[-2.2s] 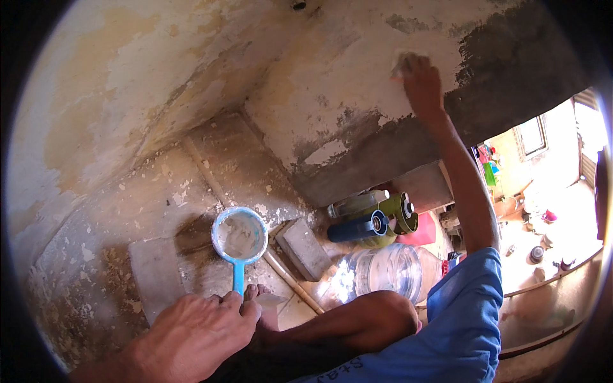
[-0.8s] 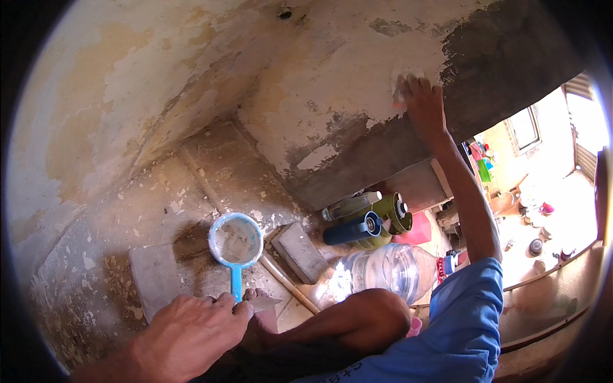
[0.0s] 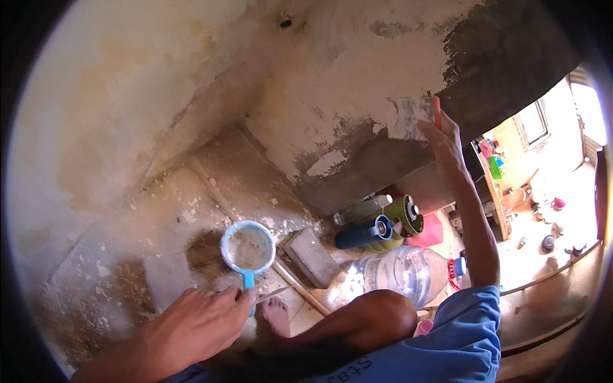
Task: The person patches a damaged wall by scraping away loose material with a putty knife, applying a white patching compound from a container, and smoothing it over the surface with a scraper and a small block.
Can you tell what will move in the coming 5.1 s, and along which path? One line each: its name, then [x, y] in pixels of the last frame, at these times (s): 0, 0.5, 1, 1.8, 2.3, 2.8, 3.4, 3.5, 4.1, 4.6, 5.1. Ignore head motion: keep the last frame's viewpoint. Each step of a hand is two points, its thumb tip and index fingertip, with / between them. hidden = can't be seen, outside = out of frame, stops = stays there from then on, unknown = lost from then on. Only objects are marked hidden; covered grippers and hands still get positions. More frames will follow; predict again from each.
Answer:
metal putty knife with dark handle: [257, 300] [251, 236] [260, 231] [205, 217] [207, 229] [182, 211] [117, 209] [119, 201] [140, 216] [24, 143] [24, 203]
flat metal scraper with orange grip: [414, 118] [341, 173] [315, 176] [338, 185] [311, 209] [302, 207] [289, 169] [295, 158] [292, 20] outside outside
left hand: [242, 318]/[245, 295] [243, 257]/[246, 258] [237, 274]/[238, 256] [190, 254]/[194, 227] [190, 260]/[195, 235] [177, 241]/[166, 231] [137, 267]/[134, 268] [139, 269]/[136, 272] [161, 281]/[169, 268] [43, 236]/[53, 201] [40, 258]/[43, 227]
right hand: [418, 125]/[412, 114] [346, 187]/[362, 178] [317, 178]/[320, 171] [345, 202]/[333, 177] [320, 227]/[305, 204] [315, 224]/[289, 203] [320, 171]/[282, 157] [326, 164]/[282, 145] [297, 22]/[287, 10] outside outside

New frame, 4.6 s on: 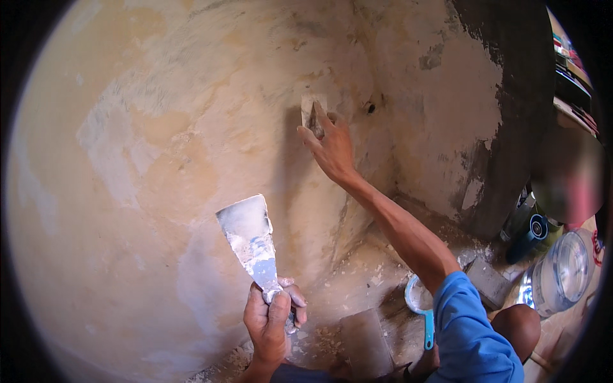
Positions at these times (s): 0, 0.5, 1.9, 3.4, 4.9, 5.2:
metal putty knife with dark handle: [262, 268] [260, 290] [285, 290] [296, 298] [303, 299] [304, 296]
flat metal scraper with orange grip: [314, 113] [300, 113] [303, 107] [322, 116] [317, 158] [318, 127]
left hand: [284, 298]/[286, 286] [273, 310]/[274, 298] [289, 309]/[291, 299] [294, 319]/[293, 306] [300, 319]/[299, 309] [301, 318]/[300, 307]
right hand: [302, 132]/[320, 106] [294, 131]/[310, 107] [301, 124]/[313, 100] [309, 131]/[325, 107] [311, 168]/[325, 148] [308, 141]/[324, 126]

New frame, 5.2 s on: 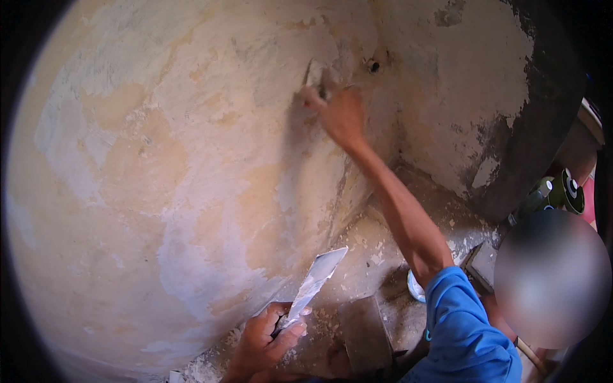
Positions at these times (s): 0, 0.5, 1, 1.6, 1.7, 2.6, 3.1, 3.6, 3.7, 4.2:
metal putty knife with dark handle: [304, 297] [303, 298] [307, 294] [272, 264] [273, 265] [389, 284] [409, 280] [419, 276] [419, 276] [428, 277]
flat metal scraper with orange grip: [317, 80] [337, 79] [346, 89] [337, 181] [341, 182] [436, 196] [476, 284] [444, 321] [437, 327] [424, 333]
left hand: [302, 326]/[299, 311] [296, 327]/[295, 315] [301, 324]/[298, 311] [268, 283]/[276, 278] [268, 282]/[279, 278] [382, 294]/[382, 291] [403, 288]/[404, 277] [415, 278]/[411, 274] [415, 277]/[411, 276] [424, 279]/[422, 278]
right hand: [305, 97]/[324, 81] [335, 102]/[338, 74] [342, 101]/[351, 86] [361, 176]/[330, 172] [355, 187]/[332, 180] [433, 199]/[434, 186] [483, 286]/[480, 281] [452, 319]/[446, 315] [445, 324]/[441, 320] [432, 332]/[432, 330]

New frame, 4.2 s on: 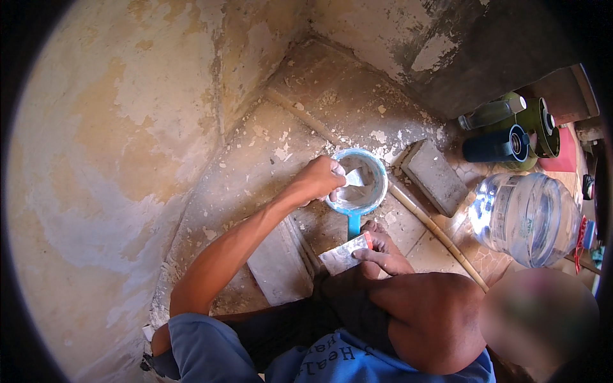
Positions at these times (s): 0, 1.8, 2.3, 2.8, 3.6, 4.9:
metal putty knife with dark handle: [347, 179] [306, 191] [296, 170] [292, 170] [297, 180] [96, 197]
flat metal scraper with orange grip: [346, 254] [377, 162] [359, 176] [369, 173] [373, 136] hidden
left hand: [341, 182]/[340, 179] [277, 220]/[288, 201] [273, 209]/[275, 183] [270, 210]/[271, 184] [261, 218]/[272, 195] [109, 257]/[110, 226]
right hand: [356, 255]/[356, 250] [382, 172]/[393, 166] [377, 179]/[364, 165] [389, 176]/[373, 161] [375, 151]/[368, 131] unknown

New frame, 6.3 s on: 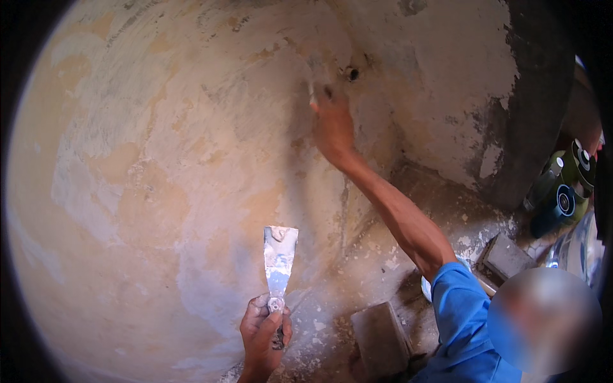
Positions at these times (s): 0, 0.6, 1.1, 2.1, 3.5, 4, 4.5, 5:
metal putty knife with dark handle: [278, 282] [285, 278] [276, 277] [288, 267] [258, 252] [254, 254] [226, 273] [310, 311]
flat metal scraper with orange grip: [322, 84] [334, 92] [315, 113] [338, 213] [328, 226] [303, 241] [287, 240] [268, 211]
left hand: [277, 314]/[275, 300] [283, 312]/[278, 294] [272, 305]/[272, 292] [273, 289]/[280, 284] [299, 275]/[290, 272] [295, 280]/[286, 278] [270, 293]/[262, 295] [320, 353]/[317, 337]
right hand: [320, 108]/[320, 80] [322, 104]/[334, 81] [318, 136]/[315, 128] [341, 222]/[331, 213] [334, 240]/[325, 226] [337, 240]/[301, 233] [312, 262]/[281, 213] [271, 223]/[267, 213]

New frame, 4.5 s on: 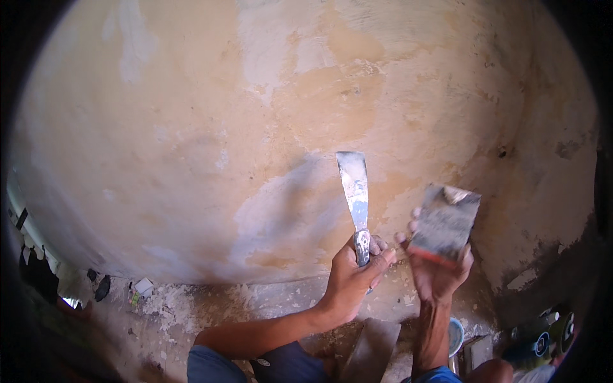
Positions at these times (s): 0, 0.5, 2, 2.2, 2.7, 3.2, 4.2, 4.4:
metal putty knife with dark handle: [359, 213] [463, 282] [431, 240] [433, 244] [472, 253] [458, 252] [429, 236] [416, 234]
flat metal scraper with orange grip: [444, 225] [422, 193] [280, 173] [260, 171] [251, 163] [242, 171] [247, 146] [279, 180]
left hand: [393, 256]/[380, 253] [436, 323]/[439, 309] [409, 290]/[425, 273] [417, 298]/[435, 281] [438, 311]/[455, 283] [422, 301]/[436, 270] [418, 309]/[433, 276] [400, 295]/[416, 272]
right hand: [470, 250]/[440, 203] [417, 203]/[417, 193] [294, 197]/[266, 175] [279, 183]/[249, 160] [257, 182]/[234, 159] [255, 197]/[230, 175] [278, 157]/[240, 143] [298, 187]/[265, 169]

